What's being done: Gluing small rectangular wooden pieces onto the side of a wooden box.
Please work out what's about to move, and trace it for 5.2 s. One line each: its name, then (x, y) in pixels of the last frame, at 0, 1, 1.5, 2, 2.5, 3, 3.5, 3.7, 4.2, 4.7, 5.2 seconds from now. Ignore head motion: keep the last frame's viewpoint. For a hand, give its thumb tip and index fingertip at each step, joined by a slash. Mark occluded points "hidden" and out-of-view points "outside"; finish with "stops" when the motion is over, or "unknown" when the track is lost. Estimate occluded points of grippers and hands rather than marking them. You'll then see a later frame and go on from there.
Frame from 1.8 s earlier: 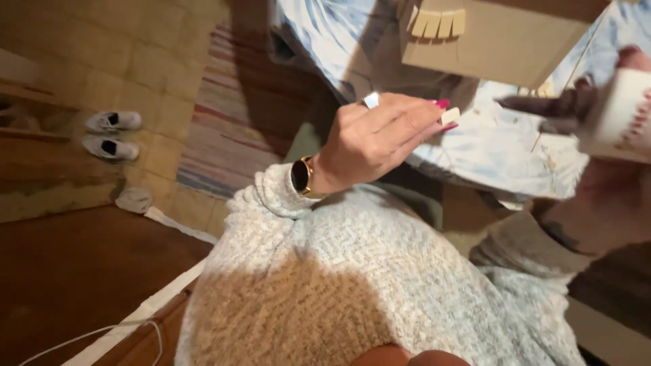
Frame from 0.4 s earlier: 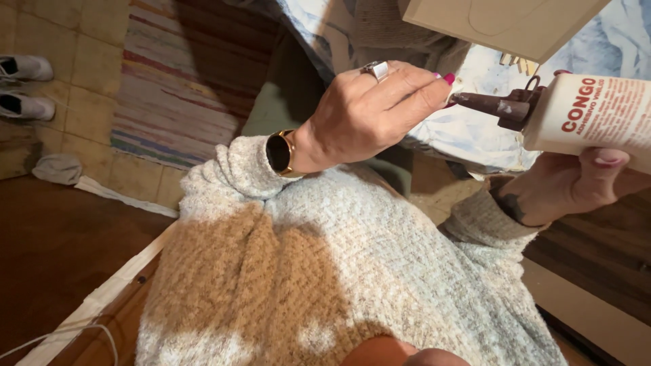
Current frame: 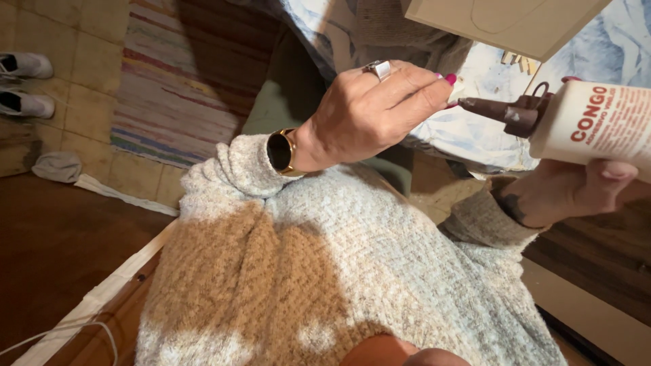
white glue bottle with dark nozzle: (605, 124) (599, 119) (598, 120) (598, 121) (604, 118) (635, 32) (594, 118) stops
small rectangular wooden piece: (455, 91) (452, 96) (452, 98) (453, 97) (455, 102) (480, 89) (505, 77) (510, 80) (505, 128) (506, 99) (506, 68)
left hand: (430, 96)/(447, 78) (430, 97)/(447, 80) (432, 98)/(446, 82) (430, 99)/(448, 82) (445, 109)/(448, 94) (460, 109)/(465, 119) (470, 81)/(513, 84) (474, 83)/(499, 88) (487, 154)/(496, 140) (456, 201)/(472, 164) (455, 157)/(478, 94)
right hand: (613, 157)/(647, 131) (604, 150)/(640, 132) (608, 150)/(644, 132) (605, 150)/(633, 130) (606, 150)/(643, 134) (610, 53)/(614, 49) (524, 113)/(556, 103) (512, 90)/(542, 70) (503, 138)/(538, 111) (537, 59)/(549, 8) (527, 70)/(530, 29)

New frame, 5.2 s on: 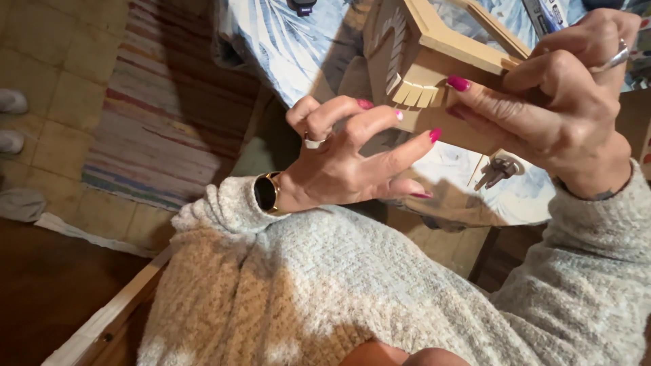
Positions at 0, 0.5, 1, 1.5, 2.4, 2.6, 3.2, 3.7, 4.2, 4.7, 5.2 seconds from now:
small rectangular wooden piece: (451, 122) (450, 98) (448, 97) (448, 96) (448, 91) (450, 94) (450, 98) (451, 96) (455, 93) (456, 94) (455, 100)
left hand: (419, 192)/(432, 143) (432, 187)/(438, 115) (425, 191)/(435, 123) (436, 189)/(442, 112) (437, 181)/(438, 113) (437, 181)/(437, 113) (431, 190)/(434, 132) (423, 196)/(433, 132) (416, 210)/(418, 141) stops
right hand: (467, 125)/(465, 97) (468, 119)/(462, 96) (466, 122)/(459, 99) (466, 119)/(457, 94) (461, 120)/(465, 77) (464, 129)/(464, 86) (458, 116)/(467, 85) (462, 115)/(472, 81) (473, 113)/(462, 115) (467, 120)/(459, 111) (466, 110)/(483, 90)

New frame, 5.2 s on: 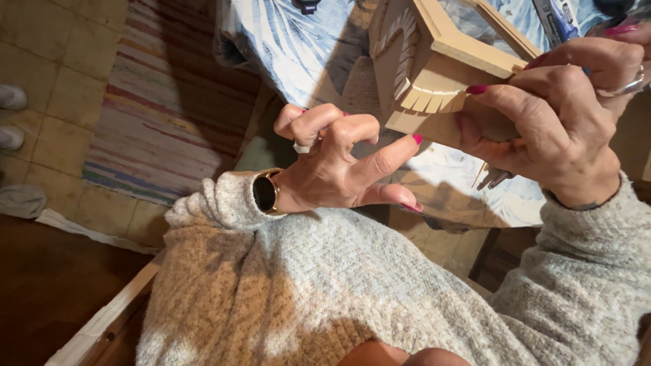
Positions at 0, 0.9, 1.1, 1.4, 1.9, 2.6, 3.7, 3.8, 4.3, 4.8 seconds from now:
small rectangular wooden piece: (459, 101) (458, 104) (458, 104) (459, 84) stops
thin wooden skewer: (478, 176) (478, 176) (478, 176) (478, 176) hidden hidden (574, 157) (568, 149) (541, 137) (561, 143)
left hand: (412, 211)/(417, 144) (410, 211)/(413, 144) (408, 213)/(411, 147) (407, 202)/(394, 175) (391, 168)/(374, 153) (409, 198)/(418, 170) (400, 222)/(381, 210) (399, 220)/(380, 207) (391, 207)/(375, 201) (391, 207)/(375, 202)
right hand: (469, 111)/(487, 92) (461, 122)/(477, 97) (464, 121)/(479, 94) unknown

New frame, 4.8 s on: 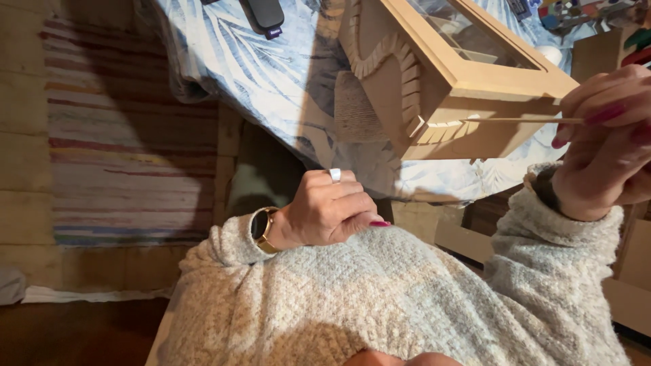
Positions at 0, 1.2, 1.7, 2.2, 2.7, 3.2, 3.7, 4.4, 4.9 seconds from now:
thin wooden skewer: (554, 120) (530, 192) (547, 252) (547, 249) (547, 247) (547, 245) (546, 242) (544, 246) (541, 251)
left hand: (384, 217)/(365, 211) (395, 219)/(393, 208) (403, 246)/(399, 230) (405, 243)/(399, 228) (407, 242)/(398, 228) (406, 240)/(399, 227) (406, 239)/(398, 227) (407, 241)/(399, 227) (405, 234)/(407, 225)
right hand: (639, 144)/(585, 117) (500, 156)/(470, 151) (437, 87)/(463, 59) (439, 86)/(463, 61) (442, 85)/(462, 66) (443, 83)/(463, 67) (444, 87)/(465, 64) (442, 94)/(451, 81) (466, 187)/(451, 181)

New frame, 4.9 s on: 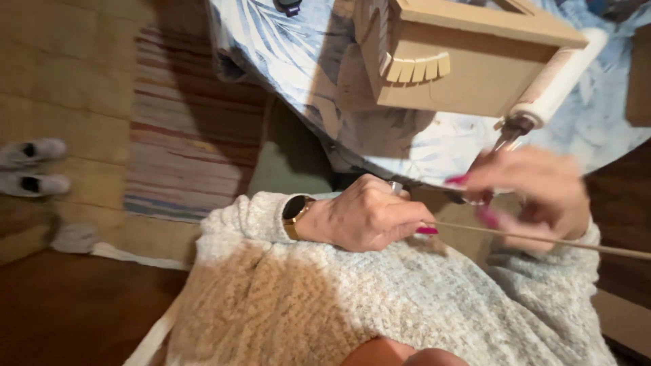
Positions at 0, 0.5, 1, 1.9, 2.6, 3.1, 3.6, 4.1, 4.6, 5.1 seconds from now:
white glue bottle with dark nozzle: (554, 83) (554, 83) (554, 83) (554, 83) (543, 78) (559, 90) (594, 117) (574, 123) (563, 143) (537, 127)
small rectangular wooden piece: hidden hidden hidden (429, 161) (425, 170) (425, 159) (444, 122) (453, 124) (421, 104) (418, 105)
thin wooden skewer: (544, 240) (508, 163) (433, 118) stops
left hand: (422, 231)/(425, 223) (427, 213)/(413, 212) (428, 187)/(422, 188) (422, 167)/(422, 157) (415, 173)/(423, 160) (416, 165)/(420, 150) (436, 138)/(441, 112) (442, 130)/(449, 109) (404, 119)/(430, 112) (401, 121)/(422, 114)
right hand: (486, 193)/(468, 183) (547, 152)/(526, 158) (470, 106)/(472, 104) (443, 154)/(449, 142) (547, 84)/(558, 96) unknown

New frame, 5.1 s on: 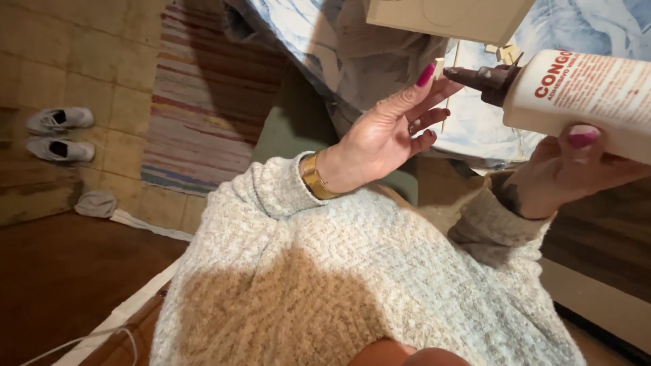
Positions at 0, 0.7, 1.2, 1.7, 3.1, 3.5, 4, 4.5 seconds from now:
white glue bottle with dark nozzle: (582, 97) (578, 93) (575, 95) (571, 95) (596, 60) (574, 64) (633, 67) (633, 67)
small rectangular wooden piece: (438, 69) (437, 69) (437, 72) (437, 75) (444, 77) (454, 108) (450, 134) (453, 133)
left hand: (418, 86)/(443, 80) (416, 87)/(443, 80) (419, 90)/(447, 78) (420, 95)/(450, 84) (421, 90)/(452, 89) (446, 111)/(449, 97) (435, 132)/(443, 116) (419, 118)/(453, 105)
right hand: (575, 128)/outside (585, 129)/outside (579, 132)/outside (578, 121)/(640, 114) (622, 44)/(624, 34) (588, 74)/(592, 76) (464, 141)/(477, 126) (463, 134)/(477, 123)

